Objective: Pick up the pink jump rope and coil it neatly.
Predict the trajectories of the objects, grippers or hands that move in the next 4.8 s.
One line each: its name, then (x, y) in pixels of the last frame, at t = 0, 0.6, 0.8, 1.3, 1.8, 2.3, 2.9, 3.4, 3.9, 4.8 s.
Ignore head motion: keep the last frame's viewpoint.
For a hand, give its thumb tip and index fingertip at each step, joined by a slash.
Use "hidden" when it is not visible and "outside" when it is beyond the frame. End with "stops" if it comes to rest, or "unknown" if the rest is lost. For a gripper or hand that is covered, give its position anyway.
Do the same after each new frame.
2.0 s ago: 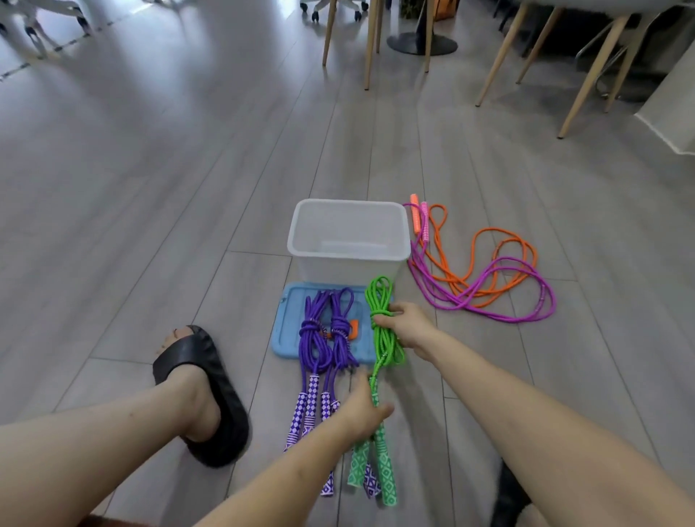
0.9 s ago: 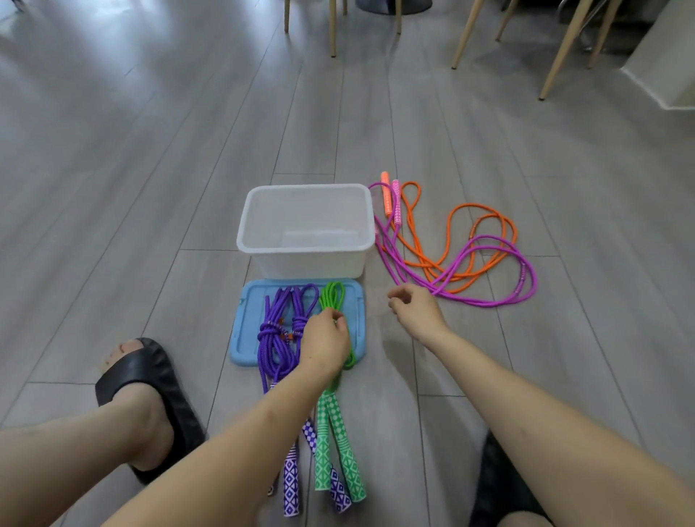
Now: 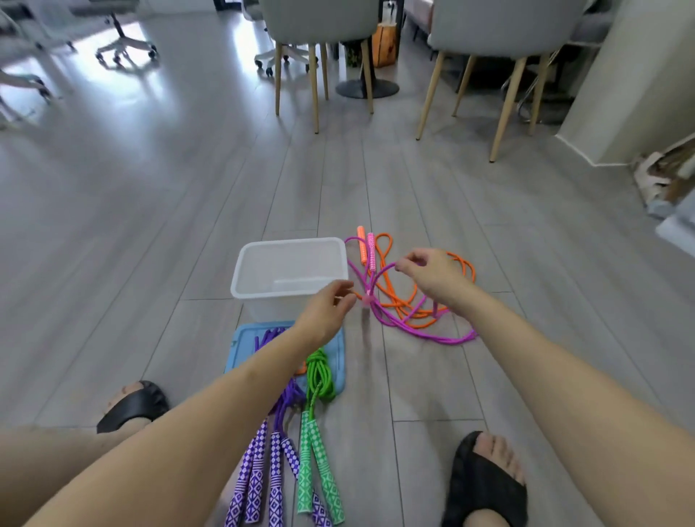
pink jump rope: (396, 304) (384, 335) (382, 343) (362, 306) (344, 297) (314, 279) (335, 310) (343, 300) (350, 303) (332, 278)
left hand: (350, 299)/(353, 291) (348, 275)/(370, 285) (305, 248)/(326, 260) (303, 242)/(326, 246) (329, 255)/(351, 258) (248, 228)/(262, 231) (345, 259)/(351, 271) (341, 267)/(355, 283) (357, 290)/(375, 305) (334, 251)/(357, 251)
right hand: (397, 262)/(399, 273) (376, 225)/(375, 250) (375, 229)/(372, 252) (396, 243)/(382, 233) (345, 268)/(333, 259) (377, 277)/(368, 283) (340, 302)/(337, 287) (360, 293)/(386, 279) (363, 279)/(369, 276) (371, 244)/(360, 241)

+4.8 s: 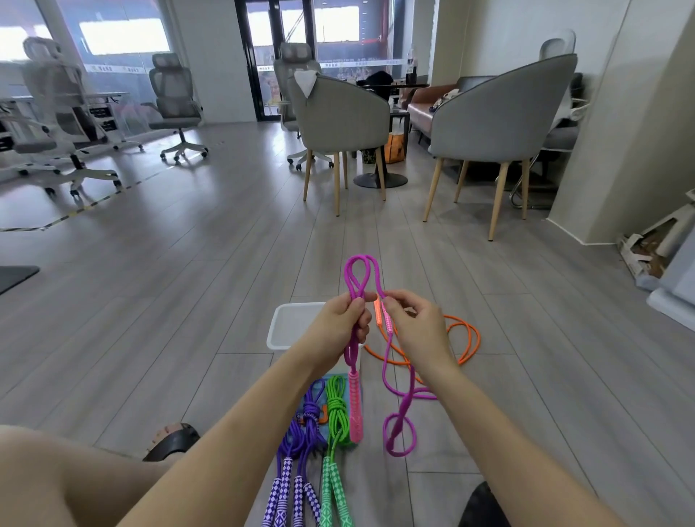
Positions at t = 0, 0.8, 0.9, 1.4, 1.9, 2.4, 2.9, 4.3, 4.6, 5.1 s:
pink jump rope: (358, 321) (340, 315) (331, 312) (331, 320) (362, 333) (336, 302) (354, 304) (347, 312) (362, 316) (367, 314)
left hand: (360, 301)/(376, 302) (328, 289)/(343, 294) (314, 284)/(326, 287) (333, 285)/(343, 297) (369, 305)/(380, 322) (350, 287)/(346, 306) (358, 288)/(371, 295) (356, 289)/(361, 309) (371, 302)/(367, 322) (373, 312)/(363, 330)
right hand: (385, 297)/(378, 295) (368, 321)/(367, 331) (375, 329)/(372, 340) (387, 325)/(383, 331) (370, 327)/(382, 320) (417, 293)/(422, 302) (386, 296)/(385, 287) (369, 320)/(364, 321) (363, 329)/(369, 329) (403, 318)/(404, 322)

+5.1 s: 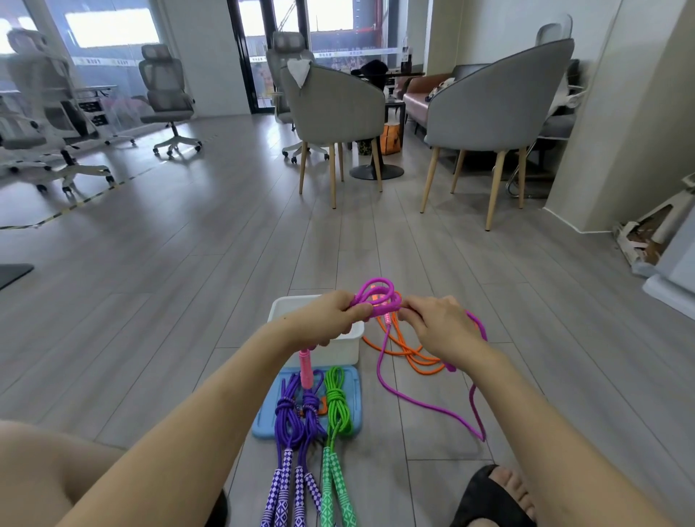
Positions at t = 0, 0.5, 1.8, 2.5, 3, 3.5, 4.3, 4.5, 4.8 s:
pink jump rope: (364, 304) (325, 279) (352, 282) (334, 265) (353, 287) (316, 293) (343, 312) (351, 313) (340, 306)
left hand: (370, 302)/(360, 321) (332, 255)/(336, 277) (356, 260)/(367, 279) (335, 243)/(345, 263) (358, 267)/(367, 280) (300, 261)/(315, 274) (356, 286)/(365, 304) (368, 290)/(369, 307) (363, 293)/(355, 303)
right hand: (400, 308)/(401, 312) (402, 306)/(416, 313) (396, 280)/(394, 288) (422, 276)/(420, 283) (370, 286)/(370, 280) (359, 312)/(350, 309) (370, 299)/(364, 301) (372, 300)/(375, 298) (416, 282)/(427, 292)

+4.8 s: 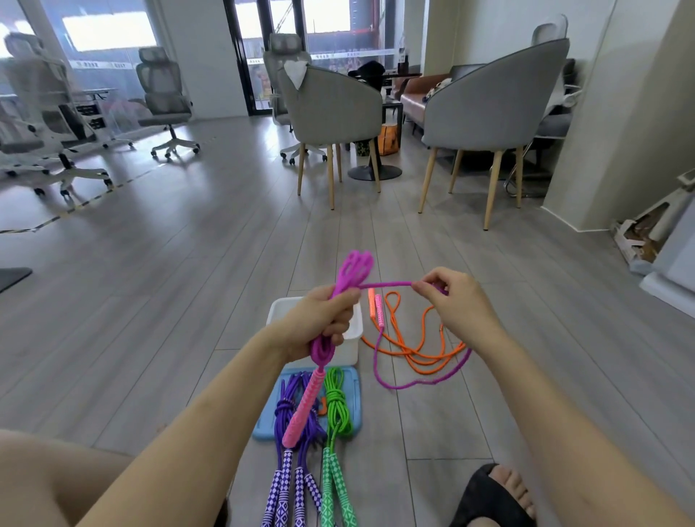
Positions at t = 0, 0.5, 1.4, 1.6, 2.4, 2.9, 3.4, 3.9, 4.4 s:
pink jump rope: (338, 306) (347, 318) (262, 296) (279, 296) (344, 316) (376, 377) (345, 308) (384, 372) (359, 334)
left hand: (361, 293)/(353, 303) (362, 298)/(361, 307) (240, 257)/(254, 273) (283, 256)/(289, 274) (362, 292)/(358, 311) (368, 390)/(369, 342) (362, 308)/(353, 295) (389, 400)/(380, 365) (379, 356)/(380, 340)
right hand: (413, 282)/(424, 292) (379, 296)/(370, 288) (359, 318)/(353, 322) (371, 310)/(361, 313) (367, 315)/(375, 314) (372, 327)/(384, 339) (373, 317)/(374, 332) (377, 336)/(395, 347) (368, 332)/(364, 340)

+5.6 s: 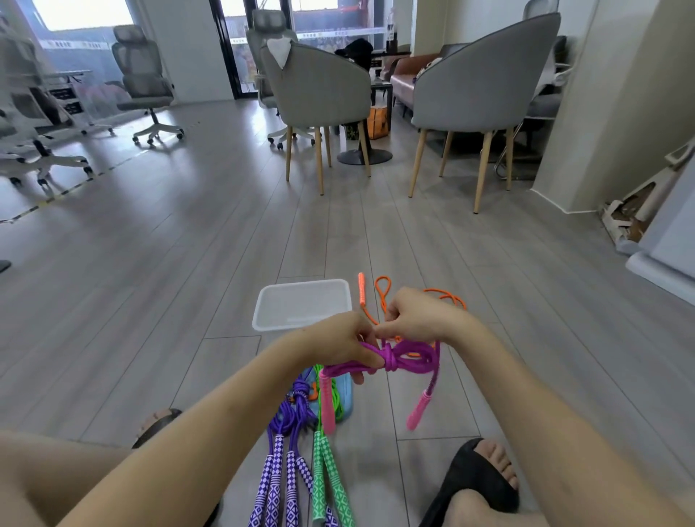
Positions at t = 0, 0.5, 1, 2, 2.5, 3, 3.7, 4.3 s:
pink jump rope: (386, 355) (351, 279) (384, 352) (380, 265) (373, 263) (370, 258) (373, 273) (371, 282)
left hand: (379, 363)/(370, 359) (342, 278)/(354, 287) (379, 343)/(369, 351) (375, 276)/(387, 272) (378, 276)/(382, 270) (373, 276)/(384, 271) (371, 299)/(381, 287) (375, 275)/(382, 289)
right hand: (375, 331)/(398, 336) (384, 289)/(386, 310) (380, 315)/(395, 323) (393, 266)/(384, 268) (392, 262)/(385, 266) (379, 255)/(385, 265) (390, 290)/(376, 278) (382, 300)/(377, 299)

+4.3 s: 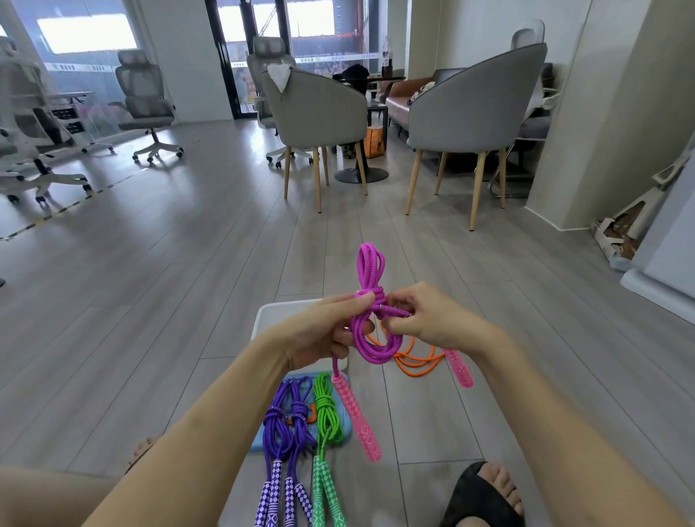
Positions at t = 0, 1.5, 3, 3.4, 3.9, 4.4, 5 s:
pink jump rope: (372, 304) (342, 294) (334, 282) (326, 278) (323, 274) (315, 271) (326, 264)
left hand: (376, 297)/(384, 311) (330, 270)/(353, 292) (322, 261)/(338, 287) (313, 252)/(332, 285) (308, 251)/(327, 281) (301, 247)/(320, 278) (308, 238)/(343, 265)
right hand: (383, 322)/(378, 321) (404, 309)/(408, 307) (342, 314)/(342, 297) (339, 310)/(336, 292) (327, 315)/(316, 298) (327, 304)/(325, 292) (331, 300)/(336, 262)

